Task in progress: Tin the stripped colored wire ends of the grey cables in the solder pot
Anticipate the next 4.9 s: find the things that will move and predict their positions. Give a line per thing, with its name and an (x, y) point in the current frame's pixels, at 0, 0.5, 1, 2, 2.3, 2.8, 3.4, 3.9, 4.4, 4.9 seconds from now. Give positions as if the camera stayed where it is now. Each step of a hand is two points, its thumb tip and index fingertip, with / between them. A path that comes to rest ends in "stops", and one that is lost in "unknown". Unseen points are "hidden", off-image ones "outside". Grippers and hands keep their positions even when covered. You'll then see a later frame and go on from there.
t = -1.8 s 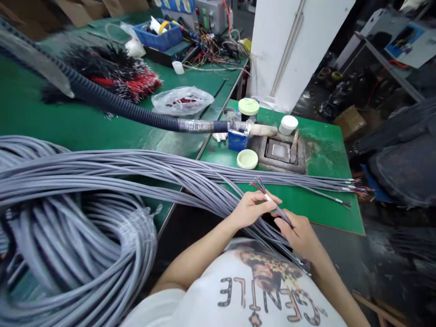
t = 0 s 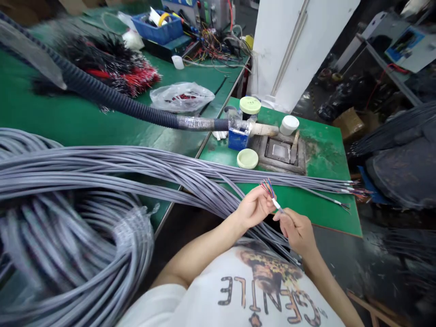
grey cable with stripped colored wire ends: (281, 211) (279, 210) (279, 209) (279, 216) (274, 203) (273, 200) (286, 202) (285, 202) (281, 198) (274, 198)
left hand: (269, 187)/(266, 196) (268, 191)/(265, 192) (270, 191)/(268, 192) (262, 188)/(262, 185) (259, 186)/(261, 185) stops
right hand: (281, 217)/(274, 222) (279, 216)/(272, 221) (281, 214)/(272, 219) (266, 161)/(268, 170) (252, 153)/(253, 158) (250, 152)/(250, 156) (285, 148)/(284, 151) (283, 150)/(283, 152) (276, 148)/(275, 149) (251, 155)/(251, 157)

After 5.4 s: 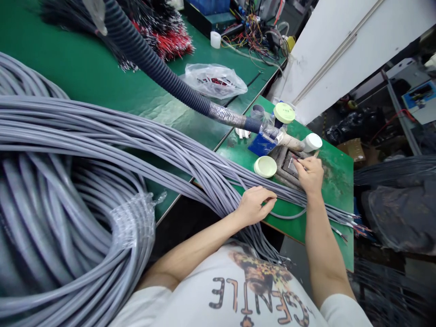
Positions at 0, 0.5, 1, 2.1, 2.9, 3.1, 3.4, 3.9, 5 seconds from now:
grey cable with stripped colored wire ends: (289, 217) (289, 218) (289, 218) (299, 248) (312, 255) (312, 254) (305, 251) (310, 245) (292, 200)
left hand: (275, 200)/(277, 201) (274, 201)/(276, 201) (274, 201)/(277, 201) (301, 193)/(302, 191) (304, 220)/(300, 228) (303, 220)/(300, 225) (294, 209)/(296, 209) (284, 194)/(289, 198) (256, 182)/(261, 183)
right hand: (294, 162)/(293, 162) (300, 166)/(300, 167) (299, 167)/(298, 168) (306, 200)/(301, 183) (307, 205)/(309, 203) (313, 200)/(308, 204) (318, 208)/(315, 200) (296, 211)/(294, 204) (282, 152)/(278, 152)

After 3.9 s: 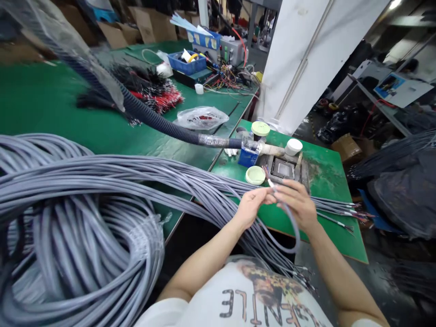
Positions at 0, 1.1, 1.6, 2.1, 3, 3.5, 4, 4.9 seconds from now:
grey cable with stripped colored wire ends: (296, 229) (281, 198) (289, 191) (295, 186) (297, 237) (277, 226) (278, 229) (290, 200)
left hand: (265, 190)/(273, 194) (244, 187)/(249, 187) (244, 188)/(248, 188) (244, 188)/(249, 188) (277, 205)/(281, 224) (281, 212)/(285, 221) (280, 216)/(287, 220) (287, 204)/(286, 200)
right hand: (280, 204)/(274, 196) (263, 159)/(261, 159) unknown

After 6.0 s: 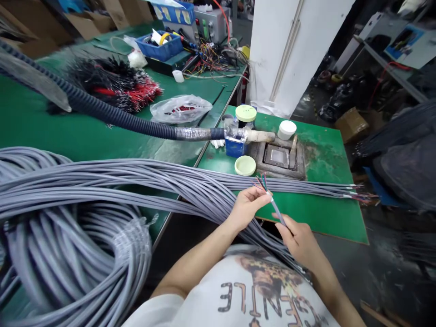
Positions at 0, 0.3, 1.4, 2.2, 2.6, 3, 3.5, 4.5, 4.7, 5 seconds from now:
grey cable with stripped colored wire ends: (279, 213) (285, 211) (290, 211) (281, 219) (280, 213) (284, 212) (288, 209) (280, 213) (281, 213) (286, 211)
left hand: (273, 196)/(269, 198) (278, 203)/(276, 202) (274, 202)/(272, 201) (253, 192)/(256, 190) stops
right hand: (280, 225)/(272, 218) (286, 217)/(279, 213) (275, 205)/(274, 194) (254, 161)/(258, 169) (248, 161)/(253, 167) (260, 155)/(264, 160) (279, 153)/(282, 159) (250, 162)/(253, 166) (249, 162)/(253, 166) (269, 153)/(271, 157)

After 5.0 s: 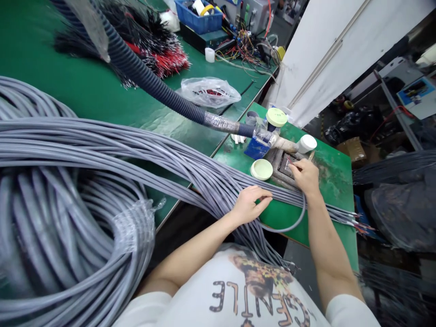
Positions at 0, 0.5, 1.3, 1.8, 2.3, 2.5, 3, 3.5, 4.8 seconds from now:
grey cable with stripped colored wire ends: (294, 226) (291, 222) (301, 242) (301, 251) (289, 254) (299, 254) (298, 253) (296, 248) (302, 243)
left hand: (271, 199)/(273, 199) (271, 199)/(274, 199) (277, 194)/(277, 188) (282, 190)/(284, 190) (286, 198)/(296, 196) (289, 202)/(294, 199) (290, 204)/(293, 203) (275, 193)/(279, 193) (276, 190)/(280, 193)
right hand: (289, 165)/(289, 169) (295, 168)/(296, 171) (296, 185)/(296, 190) (289, 198)/(288, 196) (290, 208)/(284, 208) (291, 207)/(291, 209) (289, 196)/(287, 195) (285, 211)/(276, 202) (280, 209)/(276, 197)

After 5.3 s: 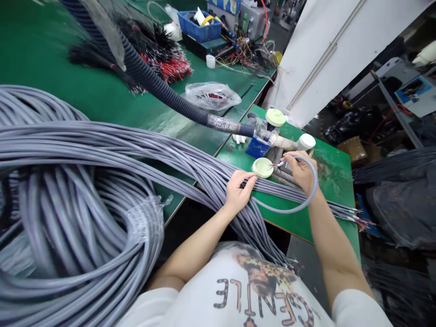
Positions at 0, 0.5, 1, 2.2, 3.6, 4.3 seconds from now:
grey cable with stripped colored wire ends: (302, 206) (298, 203) (304, 223) (286, 200) (282, 184) (290, 191)
left hand: (256, 178)/(258, 176) (256, 178)/(258, 174) (273, 186)/(275, 182) (246, 165)/(250, 164) stops
right hand: (288, 157)/(283, 159) (279, 153)/(276, 156) (281, 168)/(276, 170) (266, 149)/(267, 153) (309, 149)/(306, 155) (305, 152)/(303, 156)

